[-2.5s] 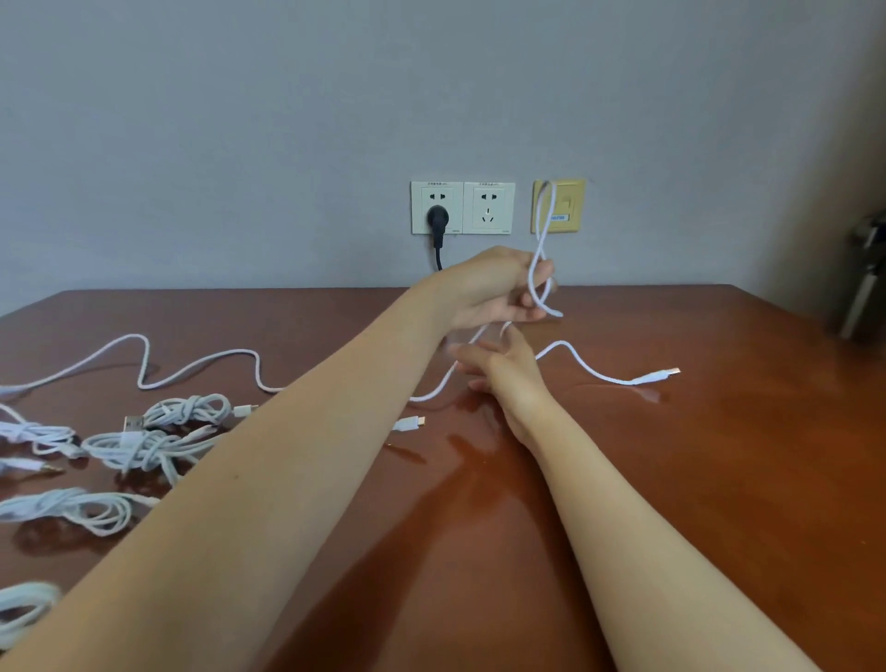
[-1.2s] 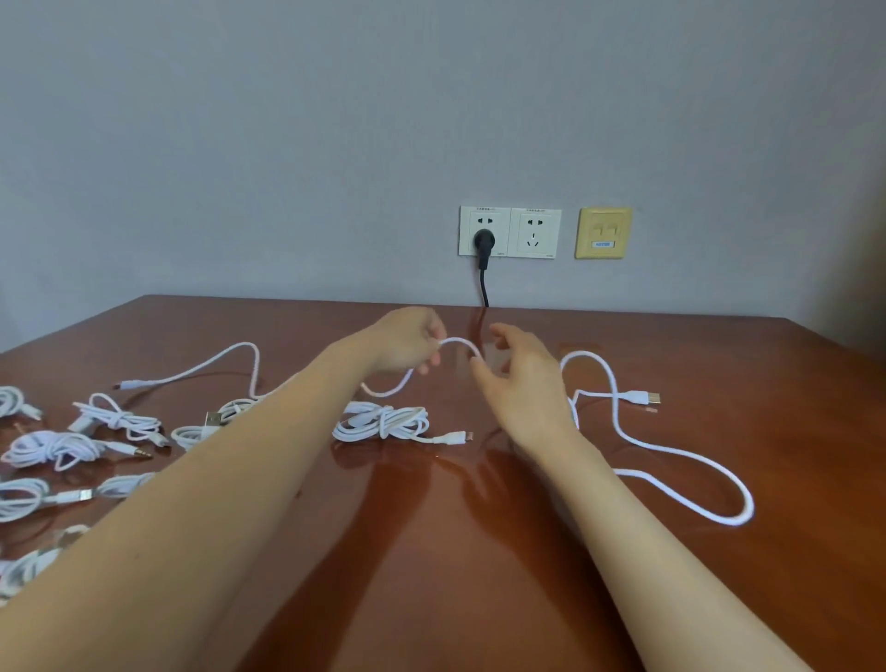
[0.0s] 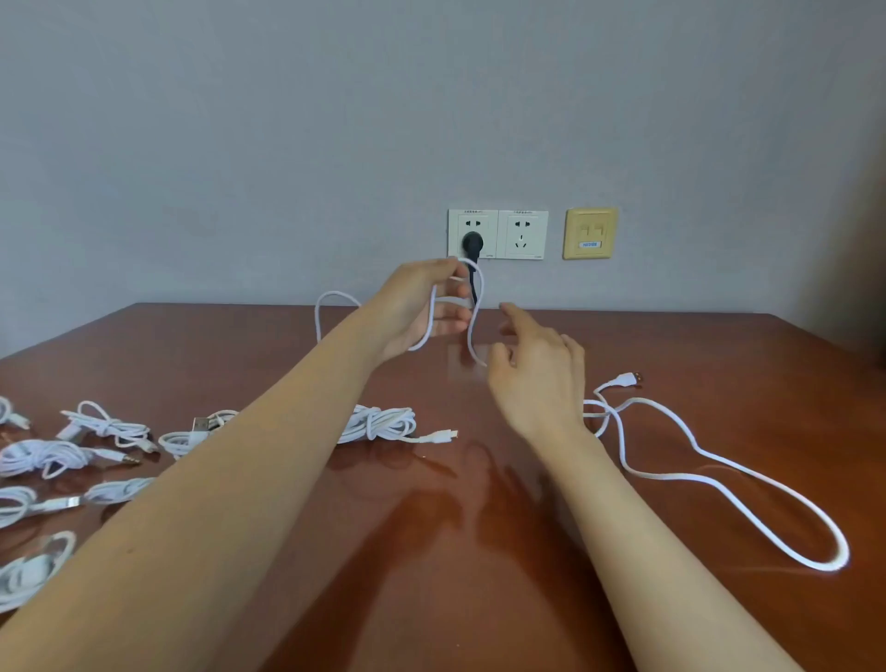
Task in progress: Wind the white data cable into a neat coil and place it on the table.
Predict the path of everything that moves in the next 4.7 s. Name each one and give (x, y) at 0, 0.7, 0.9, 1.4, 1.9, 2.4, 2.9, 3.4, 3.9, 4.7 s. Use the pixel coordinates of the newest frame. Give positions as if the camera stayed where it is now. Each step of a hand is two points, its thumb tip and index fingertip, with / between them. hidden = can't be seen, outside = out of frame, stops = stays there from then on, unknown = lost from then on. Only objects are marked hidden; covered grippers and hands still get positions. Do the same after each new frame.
long white USB data cable: (473, 333) (545, 323) (568, 320) (501, 346) (455, 358) (456, 382) (432, 400) (445, 427) (442, 348) (443, 345)
left hand: (458, 261)/(469, 277) (502, 281)/(495, 303) (469, 279)/(446, 312) (443, 227)/(462, 248) (395, 312)/(425, 302) (396, 328)/(422, 347) (416, 316)/(452, 390) (482, 380)/(488, 401) (437, 347)/(451, 367) (442, 351)/(465, 374)
right hand: (503, 339)/(503, 296) (501, 315)/(496, 340) (548, 301)/(537, 321) (491, 325)/(488, 329) (452, 330)/(447, 355) (478, 358)/(471, 375) (429, 363)/(418, 372) (448, 364)/(464, 356) (454, 371)/(459, 383) (456, 366)/(467, 359)

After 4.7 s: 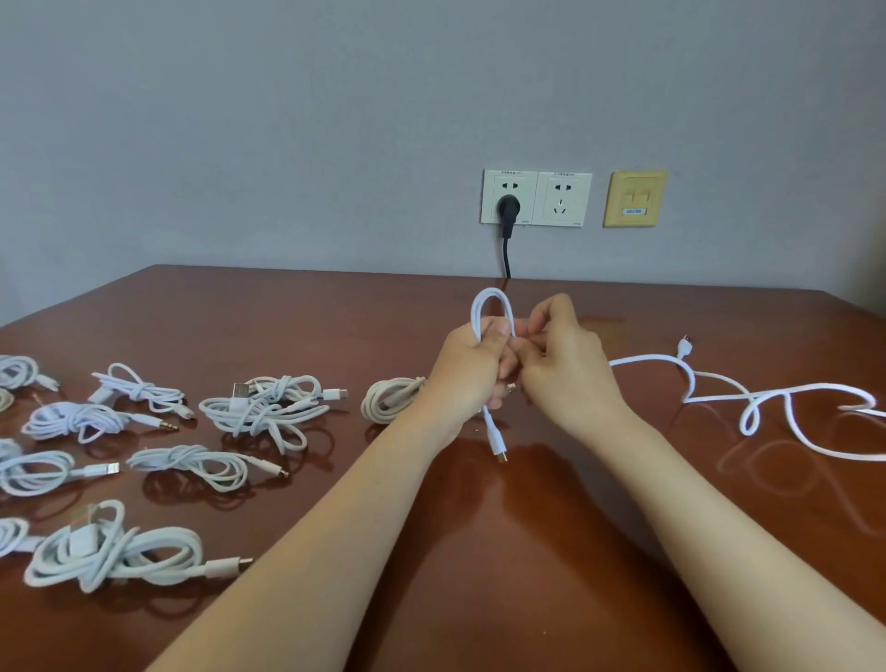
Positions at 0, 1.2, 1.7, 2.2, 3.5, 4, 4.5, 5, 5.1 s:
long white USB data cable: (501, 312) (440, 364) (456, 382) (485, 378) (490, 330) (479, 322) (494, 326) (488, 325) (487, 323)
left hand: (498, 318)/(525, 344) (416, 283)/(443, 306) (443, 292)/(466, 316) (495, 290)/(519, 360) (524, 336)/(516, 375) (504, 322)/(494, 369) (513, 327)/(529, 358) (509, 322)/(510, 354) (508, 314)/(510, 337)
right hand: (514, 334)/(528, 327) (475, 391)/(460, 397) (496, 345)/(497, 370) (487, 353)/(502, 343) (542, 322)/(530, 335) (518, 335)/(530, 345) (515, 332)/(539, 334) (510, 375)/(498, 349) (503, 370)/(496, 343)

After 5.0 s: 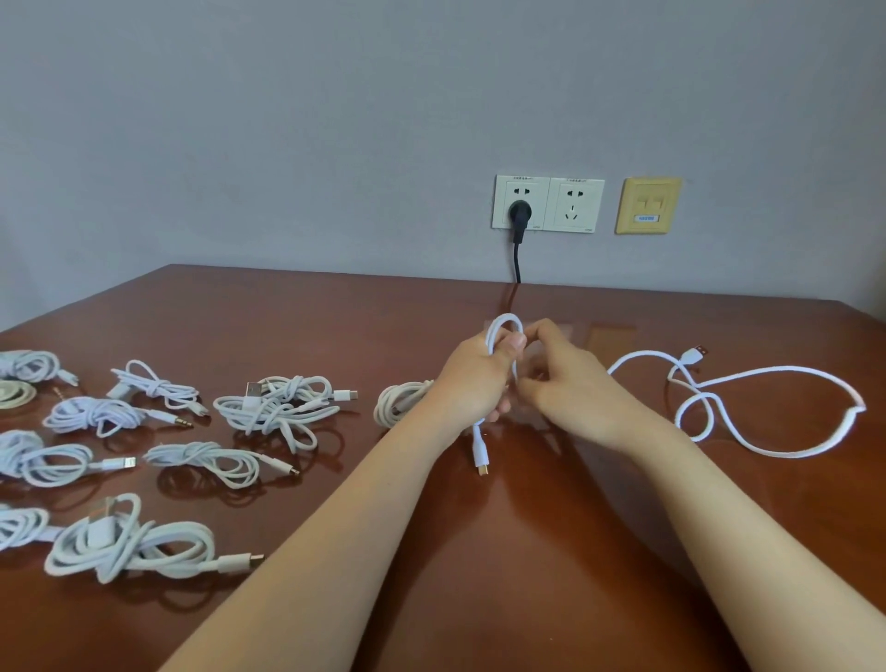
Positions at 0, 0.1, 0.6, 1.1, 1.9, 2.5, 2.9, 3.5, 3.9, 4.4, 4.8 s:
long white USB data cable: (498, 330) (498, 328) (487, 358) (462, 362) (438, 354) (466, 382) (505, 389) (508, 388) (488, 354) (466, 346) (488, 326)
left hand: (519, 327)/(520, 359) (518, 320)/(520, 342) (469, 289)/(513, 290) (437, 275)/(465, 306) (404, 267)/(436, 295) (478, 294)/(497, 333) (523, 299)/(531, 379) (548, 353)/(539, 406) (513, 311)/(514, 354) (490, 303)/(503, 333) (511, 318)/(508, 351)
right hand: (520, 380)/(508, 354) (513, 375)/(507, 348) (507, 362)/(503, 363) (470, 373)/(497, 422) (472, 383)/(473, 393) (492, 376)/(491, 382) (522, 348)/(525, 338) (540, 329)/(539, 330) (537, 328)/(542, 353) (532, 320)/(535, 340) (511, 354)/(508, 376)

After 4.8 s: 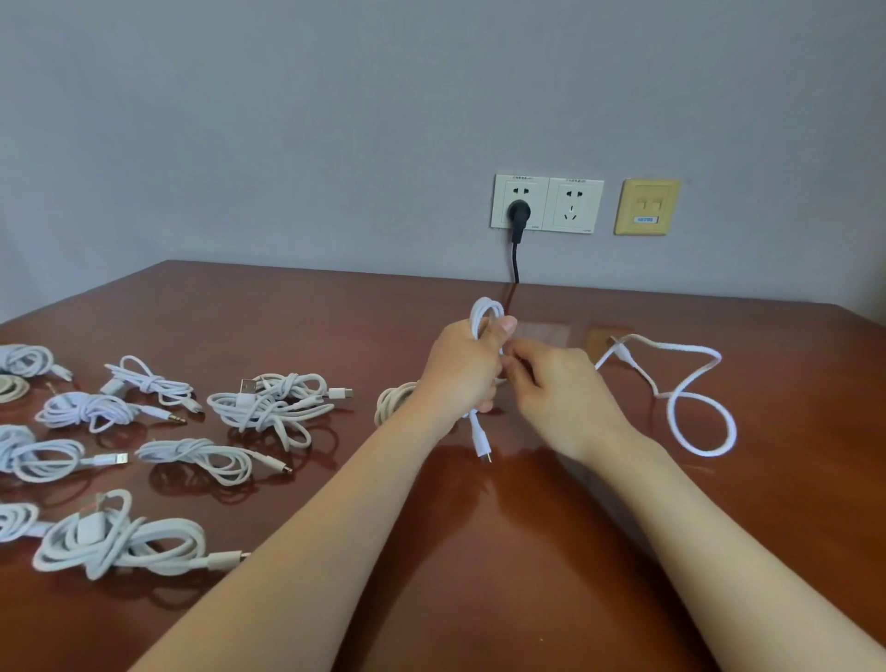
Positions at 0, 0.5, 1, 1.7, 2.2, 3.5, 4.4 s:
long white USB data cable: (485, 326) (489, 382) (471, 345) (437, 354) (453, 357) (476, 406) (479, 421)
left hand: (508, 318)/(504, 351) (497, 290)/(518, 322) (445, 263)/(469, 294) (416, 264)/(438, 291) (438, 270)/(462, 303) (517, 313)/(509, 393) (538, 385)/(530, 407)
right hand: (507, 354)/(504, 375) (499, 340)/(490, 349) (479, 368)/(476, 388) (482, 375)/(489, 401) (471, 373)/(467, 387) (508, 355)/(513, 361) (495, 351)/(497, 337)

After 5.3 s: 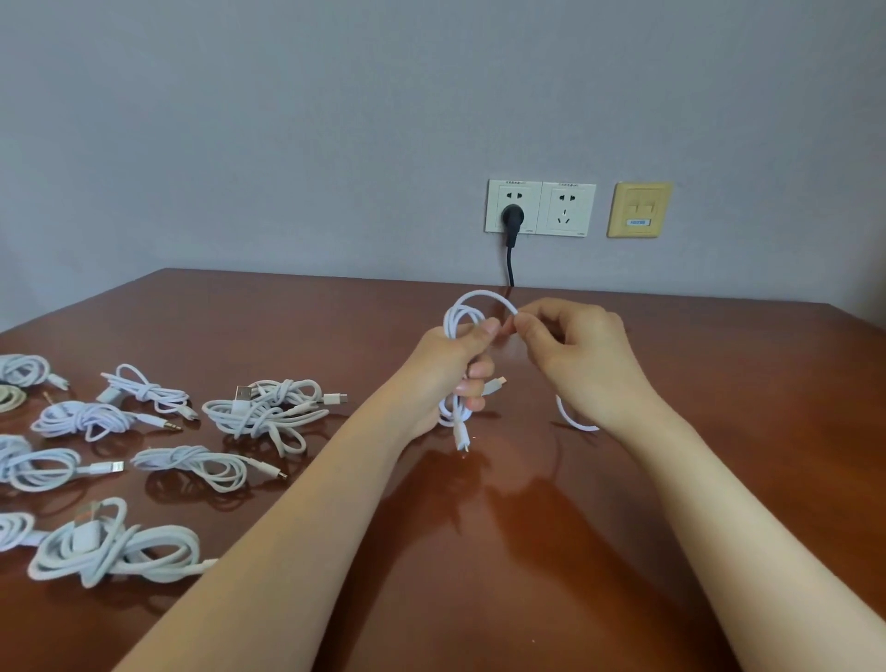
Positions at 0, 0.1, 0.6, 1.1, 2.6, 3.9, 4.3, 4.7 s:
long white USB data cable: (460, 360) (467, 368) (499, 338) (484, 374) (429, 351) (453, 431) (483, 395) (463, 401)
left hand: (496, 321)/(506, 341) (505, 314)/(519, 341) (512, 328)/(510, 347) (485, 300)/(507, 323) (420, 267)/(435, 287) (533, 386)/(494, 444) (532, 430)/(495, 442) (514, 387)/(500, 421)
right hand: (521, 312)/(503, 335) (525, 315)/(507, 338) (513, 347)/(532, 397) (493, 351)/(504, 378) (445, 398)/(445, 416) (458, 445)/(475, 323) (494, 395)/(479, 387) (514, 367)/(510, 380)

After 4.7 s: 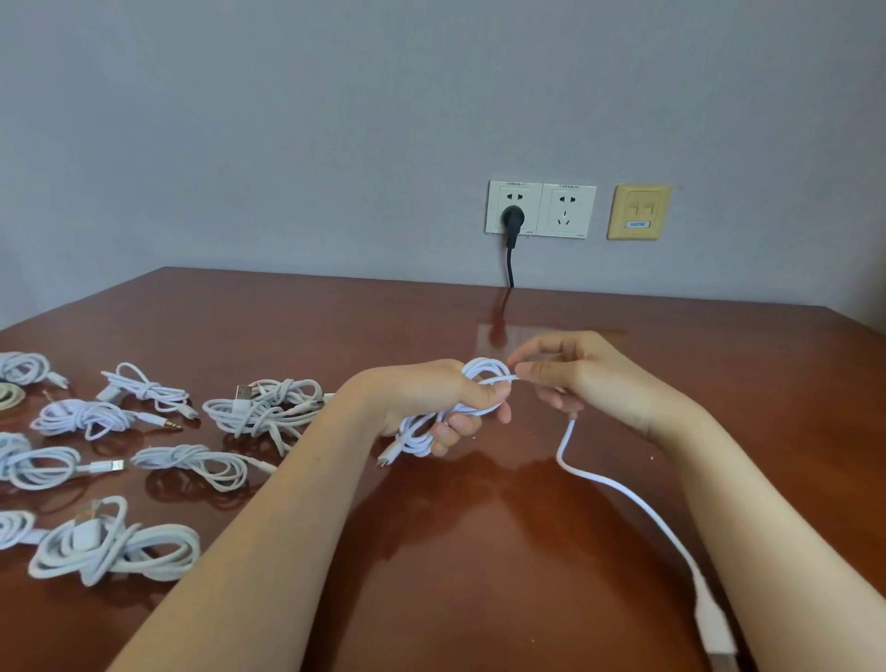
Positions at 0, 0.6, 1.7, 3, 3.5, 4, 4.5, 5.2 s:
long white USB data cable: (464, 402) (473, 383) (464, 336) (436, 366) (479, 394) (469, 424) (504, 397) (545, 358)
left hand: (514, 387)/(500, 421) (527, 361)/(526, 393) (472, 315)/(474, 314) (428, 283)/(447, 315) (498, 293)/(527, 371) unknown
right hand: (514, 368)/(510, 380) (534, 320)/(523, 329) (474, 375)/(485, 408) (469, 366)/(488, 388) (505, 323)/(510, 329) (500, 323)/(508, 373) (536, 312)/(548, 367) (573, 312)/(563, 361)

